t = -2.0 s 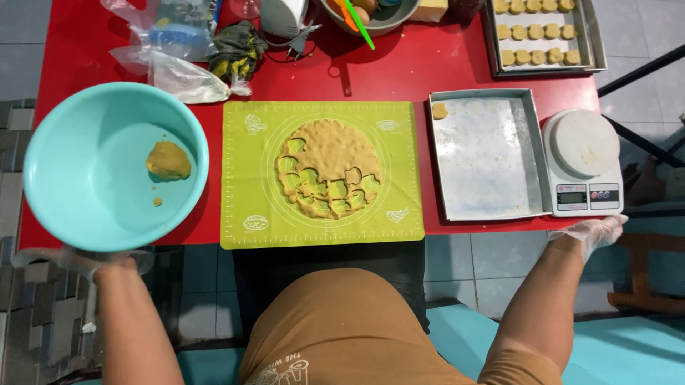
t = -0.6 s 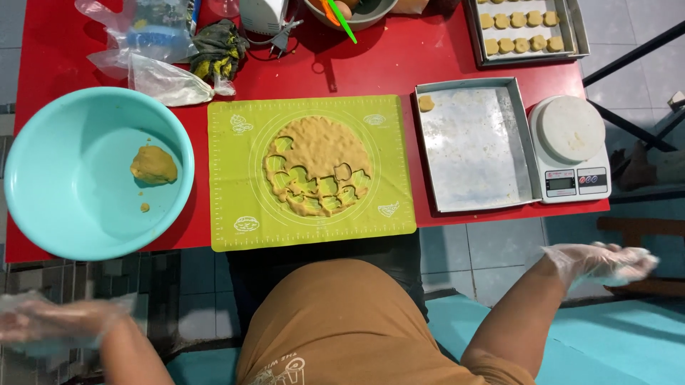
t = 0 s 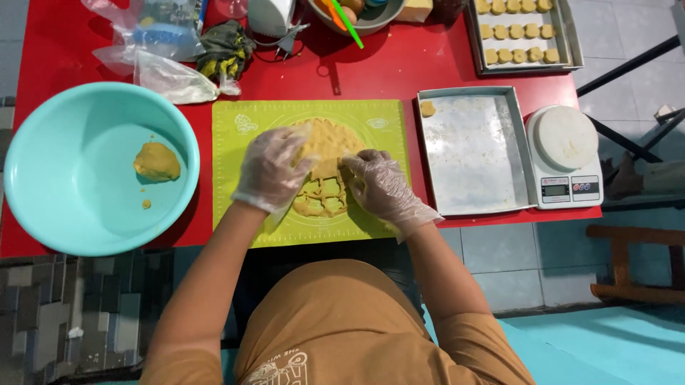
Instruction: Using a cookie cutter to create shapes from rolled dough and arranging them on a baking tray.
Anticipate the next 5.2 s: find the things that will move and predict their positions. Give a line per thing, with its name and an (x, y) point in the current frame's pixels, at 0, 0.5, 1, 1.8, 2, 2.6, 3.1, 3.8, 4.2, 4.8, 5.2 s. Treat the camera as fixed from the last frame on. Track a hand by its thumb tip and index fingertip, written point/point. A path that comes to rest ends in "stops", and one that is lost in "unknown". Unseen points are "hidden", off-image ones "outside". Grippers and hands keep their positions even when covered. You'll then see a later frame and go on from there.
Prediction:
left hand: (312, 158)/(305, 140) (331, 177)/(334, 152) (335, 177)/(335, 152) (334, 175)/(332, 153) (331, 162)/(332, 146) (344, 156)/(346, 158) (344, 158)/(344, 159) (349, 158)/(344, 166) (345, 160)/(346, 160) (349, 155)/(347, 159) (346, 159)/(349, 155)
right hand: (352, 183)/(342, 160) (345, 179)/(341, 167) (352, 168)/(346, 162) (338, 175)/(343, 173) (349, 162)/(353, 162) (336, 171)/(344, 144) (338, 186)/(347, 159) (340, 186)/(347, 161) (324, 189)/(333, 160) (324, 187)/(333, 163) (333, 189)/(339, 160)

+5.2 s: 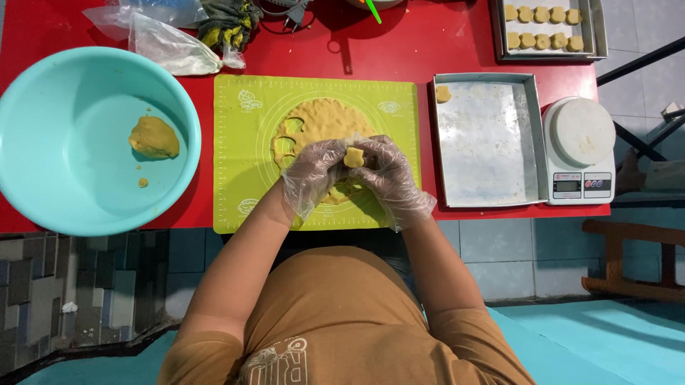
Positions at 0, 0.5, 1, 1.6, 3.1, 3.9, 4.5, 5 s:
flower-shaped dough cookie: (354, 157) (424, 140) (462, 98) (463, 95) stops
left hand: (355, 145)/(359, 141) (344, 140)/(346, 146) (343, 139)/(345, 144) (343, 142)/(344, 143) (343, 141)/(345, 141) (342, 141)/(343, 142) (342, 142)/(343, 142) (339, 138)/(348, 145)
right hand: (340, 177)/(347, 146) (420, 150)/(428, 128) (471, 105)/(471, 82) (456, 109)/(464, 94) (454, 105)/(462, 84) (451, 113)/(455, 92) (453, 113)/(462, 85) (498, 95)/(511, 64)

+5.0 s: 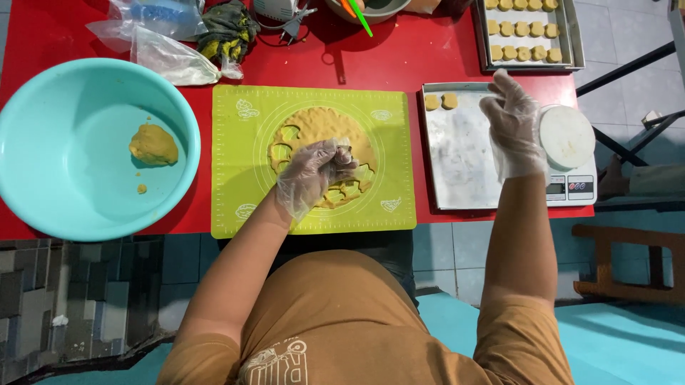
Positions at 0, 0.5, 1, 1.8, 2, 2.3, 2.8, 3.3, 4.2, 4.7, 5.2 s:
small metal cookie cutter: (344, 155) (344, 154) (344, 147) (324, 156) stops
left hand: (333, 145)/(341, 152) (341, 146)/(342, 143) (298, 131)/(292, 128) (296, 139)/(289, 137) (296, 141)/(288, 137) (295, 143)/(290, 139) stops
right hand: (482, 103)/(493, 75) (343, 165)/(340, 142) (347, 156)/(336, 136) (329, 168)/(317, 142) (336, 160)/(323, 141) (327, 162)/(317, 145) (328, 164)/(317, 147) (330, 165)/(316, 149) (324, 164)/(318, 151) stops

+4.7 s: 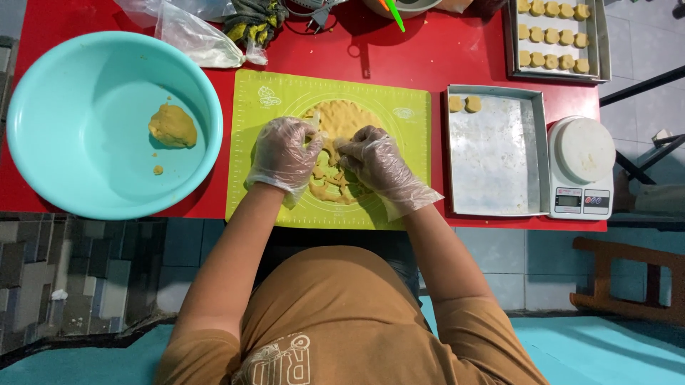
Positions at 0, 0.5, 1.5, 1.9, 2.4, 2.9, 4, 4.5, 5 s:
left hand: (318, 135)/(313, 136) (318, 136)/(313, 136) (330, 142)/(317, 139) stops
right hand: (344, 162)/(341, 150) (340, 160)/(337, 149) (336, 165)/(336, 150) (333, 167)/(344, 156) (324, 164)/(340, 155) (323, 156)/(342, 152) (326, 163)/(341, 155) (326, 163)/(344, 159) (339, 170)/(345, 154)

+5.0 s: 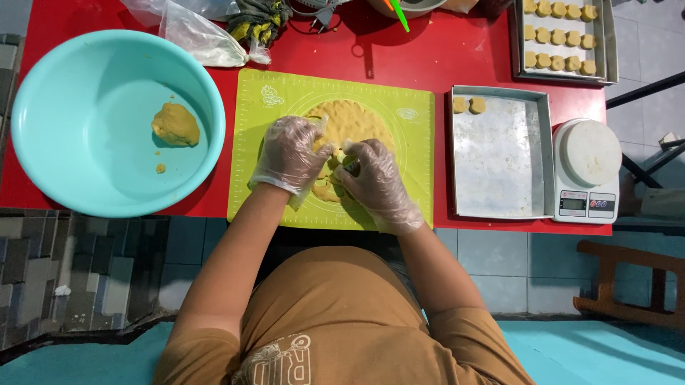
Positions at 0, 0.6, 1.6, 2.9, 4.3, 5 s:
small metal cookie cutter: (351, 165) (368, 174) (362, 175) stops
flower-shaped dough cookie: (351, 166) (368, 174) (362, 175) (361, 181) (364, 178) (510, 122)
left hand: (330, 145)/(319, 136) (341, 151)/(336, 145) (353, 168)/(359, 168) (347, 168)/(352, 170) (353, 165)/(351, 174) (351, 171)/(348, 173)
right hand: (342, 170)/(348, 155) (356, 191)/(374, 166) (353, 188)/(363, 161) (344, 194)/(358, 162) (348, 190)/(359, 163) (494, 133)/(510, 102)

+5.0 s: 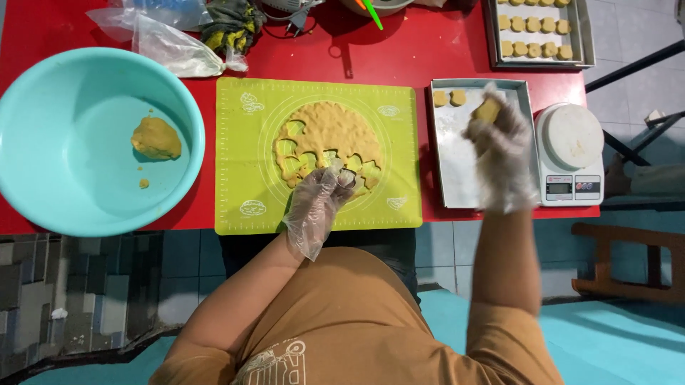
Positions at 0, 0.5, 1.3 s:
flower-shaped dough cookie: (487, 111) (483, 100) (475, 98)
right hand: (472, 123)/(486, 92) (478, 111)/(490, 79) (473, 105)/(482, 87)

